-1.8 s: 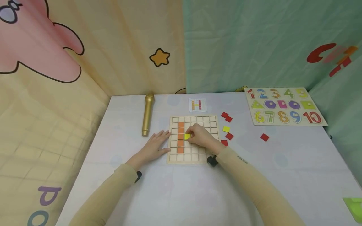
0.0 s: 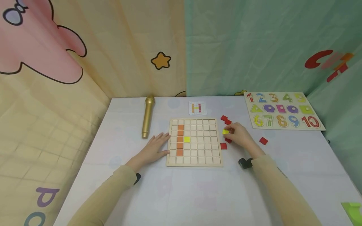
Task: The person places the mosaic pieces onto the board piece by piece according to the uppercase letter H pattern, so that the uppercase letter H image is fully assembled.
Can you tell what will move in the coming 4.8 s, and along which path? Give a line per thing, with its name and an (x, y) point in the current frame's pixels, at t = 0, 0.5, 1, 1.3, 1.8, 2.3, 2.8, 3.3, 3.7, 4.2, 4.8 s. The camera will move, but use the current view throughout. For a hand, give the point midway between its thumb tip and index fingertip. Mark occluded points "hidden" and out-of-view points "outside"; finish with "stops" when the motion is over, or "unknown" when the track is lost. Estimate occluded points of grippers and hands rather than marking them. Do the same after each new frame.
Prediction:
yellow square tile: (226, 132) (225, 132) (226, 132) (222, 131) (203, 135) (194, 138) stops
right hand: (224, 133) (224, 133) (224, 133) (220, 132) (201, 137) (192, 140) (193, 140) (192, 140) (195, 136) (220, 131) (228, 136)

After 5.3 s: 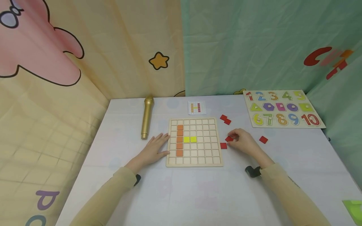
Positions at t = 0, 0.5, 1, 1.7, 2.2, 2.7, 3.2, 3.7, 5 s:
red square tile: (229, 139) (229, 139) (230, 133) (206, 124) (200, 127) stops
right hand: (228, 140) (228, 140) (228, 134) (203, 125) (198, 128) (198, 130) (198, 127) (215, 131) (222, 147)

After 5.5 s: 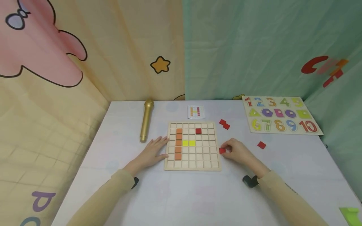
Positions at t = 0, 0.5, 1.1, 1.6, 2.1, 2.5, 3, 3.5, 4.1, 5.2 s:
red square tile: (222, 151) (217, 141) (201, 133) (199, 135) stops
red square tile: (226, 126) (226, 126) (226, 126) (226, 126) (226, 126) (226, 126) (226, 126) (226, 126) (227, 125) (216, 130)
right hand: (221, 152) (215, 143) (199, 135) (197, 138) (197, 138) (197, 138) (210, 127) (224, 124) (226, 126) (215, 132)

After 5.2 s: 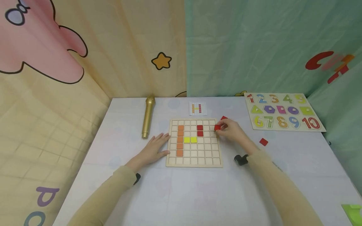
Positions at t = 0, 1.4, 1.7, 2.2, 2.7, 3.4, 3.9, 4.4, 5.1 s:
red square tile: (218, 127) (200, 139) stops
red square tile: (264, 142) (264, 142) (264, 142) (264, 142) (263, 142) (263, 141) (264, 141) (244, 135) (204, 141)
right hand: (216, 129) (198, 141) (198, 141) (219, 136) (260, 136) (264, 141) (265, 143) (244, 137) (203, 143)

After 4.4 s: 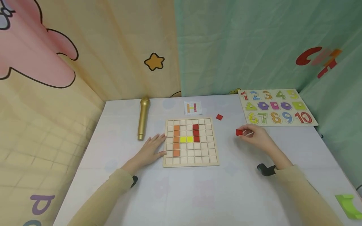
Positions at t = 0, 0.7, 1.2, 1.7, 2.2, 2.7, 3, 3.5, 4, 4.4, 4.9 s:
red square tile: (239, 132) (200, 141) (198, 144) stops
right hand: (240, 135) (200, 142) (196, 147) (196, 147) (198, 143) (216, 119) (218, 118) (219, 118) (219, 119) (220, 120) (219, 123)

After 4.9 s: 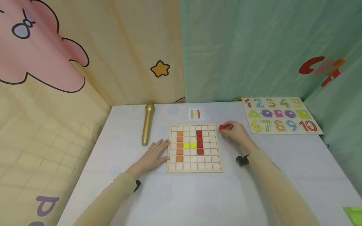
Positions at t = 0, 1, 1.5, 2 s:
red square tile: (222, 127) (202, 155) stops
right hand: (222, 129) (202, 158) stops

